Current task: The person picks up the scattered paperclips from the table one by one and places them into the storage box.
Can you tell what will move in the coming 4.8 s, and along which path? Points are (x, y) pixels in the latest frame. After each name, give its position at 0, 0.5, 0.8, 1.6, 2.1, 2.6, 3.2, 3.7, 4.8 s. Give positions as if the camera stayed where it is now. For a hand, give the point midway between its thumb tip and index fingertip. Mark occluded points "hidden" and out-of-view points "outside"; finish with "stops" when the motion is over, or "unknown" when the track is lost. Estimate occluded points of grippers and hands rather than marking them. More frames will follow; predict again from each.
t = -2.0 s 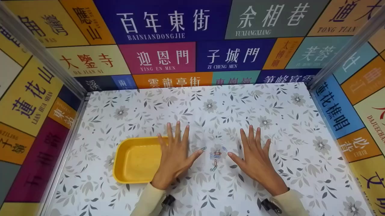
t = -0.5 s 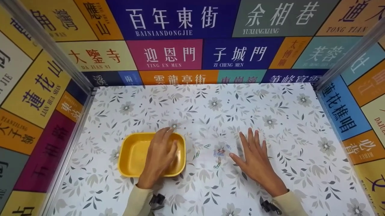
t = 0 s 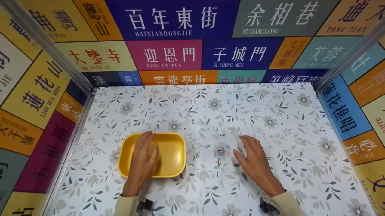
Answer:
left hand: (160, 136) (146, 141) (137, 144) (125, 151) (124, 152) (124, 152) (125, 153) (126, 153) (134, 158)
right hand: (241, 141) (239, 143) (238, 144) (235, 147) stops

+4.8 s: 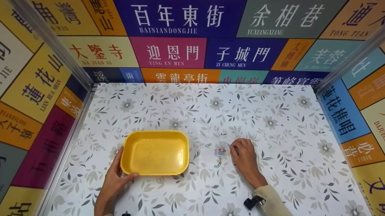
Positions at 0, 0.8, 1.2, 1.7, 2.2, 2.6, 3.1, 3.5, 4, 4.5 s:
blue paperclip: (229, 145) (216, 145) (206, 146) (196, 150) (187, 154) (183, 151) (175, 153) (169, 156) (165, 160) (163, 160)
right hand: (234, 144) (221, 144) (211, 147) (202, 149) (193, 153) (190, 150) (181, 150) (176, 153) (171, 155) (168, 154)

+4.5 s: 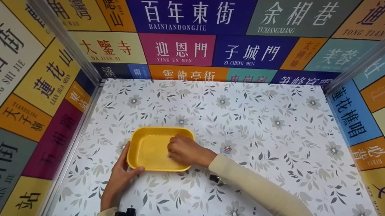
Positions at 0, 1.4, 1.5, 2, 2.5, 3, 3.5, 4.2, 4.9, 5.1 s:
right hand: (174, 151) (213, 139) (217, 137) (230, 136) (235, 137) (237, 138) stops

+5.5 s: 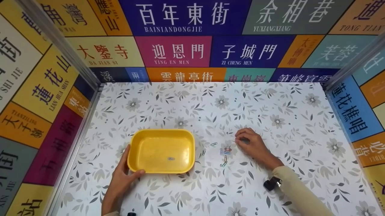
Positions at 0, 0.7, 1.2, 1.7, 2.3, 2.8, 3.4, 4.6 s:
white paperclip: (233, 139) (226, 139) (215, 140) (208, 139) (199, 135) (192, 136) (183, 138) (161, 145)
right hand: (240, 138) (232, 137) (222, 137) (214, 136) (205, 133) (198, 134) (189, 136) (168, 143)

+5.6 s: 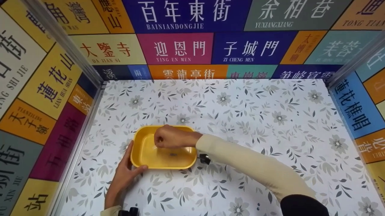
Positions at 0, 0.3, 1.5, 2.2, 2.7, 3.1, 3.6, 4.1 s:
right hand: (161, 143) (160, 144) (158, 143) (167, 146) (171, 143) (175, 141) (185, 142) (194, 141)

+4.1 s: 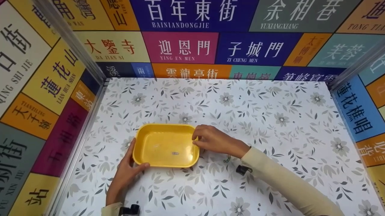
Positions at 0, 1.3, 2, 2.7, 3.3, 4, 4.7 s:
right hand: (196, 140) (219, 134) (221, 137) (222, 138) (223, 138) (223, 137) (219, 137)

